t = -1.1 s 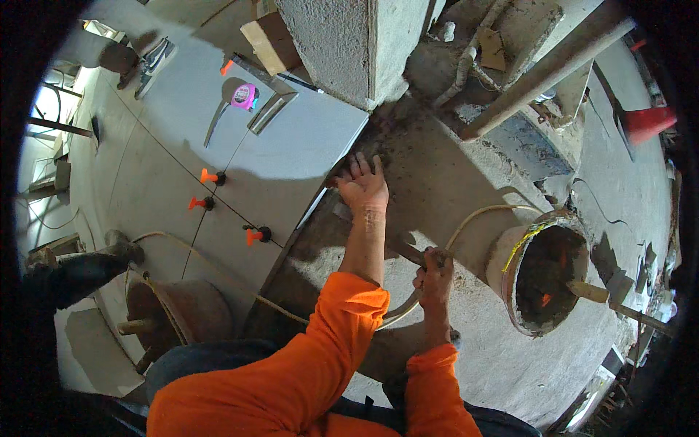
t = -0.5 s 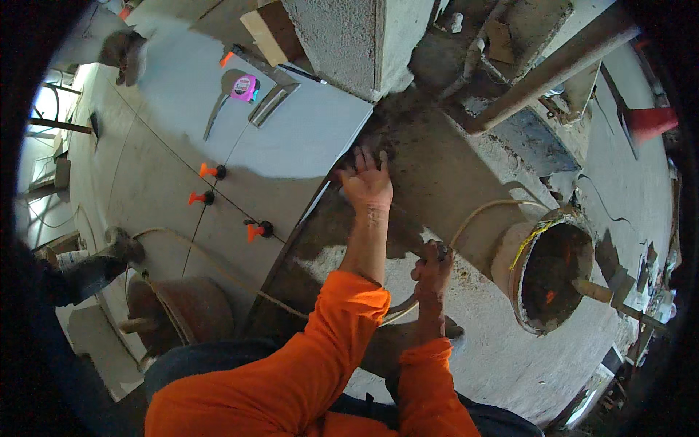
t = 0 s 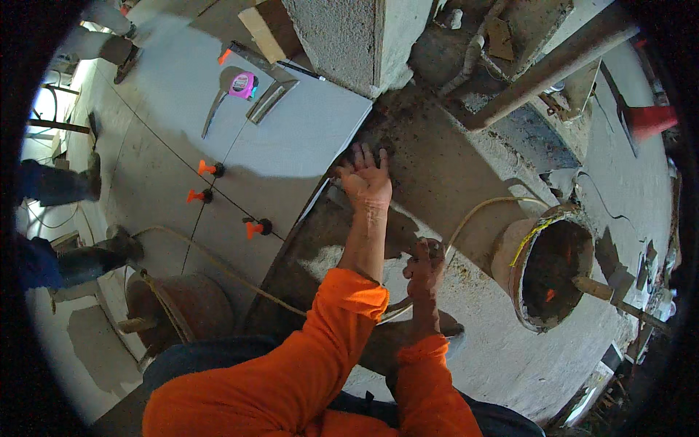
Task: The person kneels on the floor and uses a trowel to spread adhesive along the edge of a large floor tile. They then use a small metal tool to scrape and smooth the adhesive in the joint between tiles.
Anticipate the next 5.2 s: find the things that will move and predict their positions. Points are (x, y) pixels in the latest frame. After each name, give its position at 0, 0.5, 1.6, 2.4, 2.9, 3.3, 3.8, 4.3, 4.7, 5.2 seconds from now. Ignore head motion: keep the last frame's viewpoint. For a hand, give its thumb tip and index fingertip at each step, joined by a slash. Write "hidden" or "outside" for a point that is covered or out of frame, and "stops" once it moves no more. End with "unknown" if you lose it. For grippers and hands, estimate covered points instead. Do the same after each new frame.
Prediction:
metal hammer-like pry tool: (398, 240) (397, 241) (403, 242) (397, 237) (397, 237) (397, 237) (409, 258) (399, 265) (385, 270) (385, 269)
right hand: (426, 240)/(426, 243) (421, 240)/(420, 241) (438, 251)/(449, 249) (379, 147)/(384, 133) (289, 263)/(299, 241) (285, 275)/(295, 246) (426, 260)/(445, 244) (425, 278)/(423, 280) (406, 269)/(406, 274) (401, 270)/(407, 272)

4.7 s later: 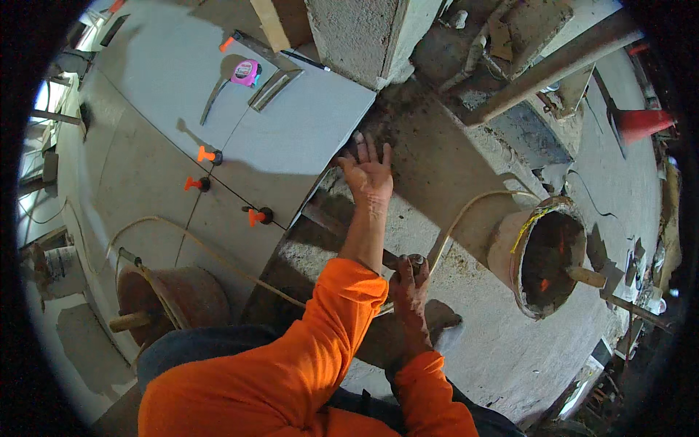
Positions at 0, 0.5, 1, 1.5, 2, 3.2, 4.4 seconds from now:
metal hammer-like pry tool: (388, 259) (388, 258) (395, 251) (387, 234) (387, 234) (387, 234) (381, 258)
right hand: (406, 259)/(406, 264) (402, 259)/(407, 262) (421, 256)/(431, 251) (276, 262)/(294, 228) (278, 264)/(292, 235) (399, 185)/(405, 174) (405, 258)/(408, 254)

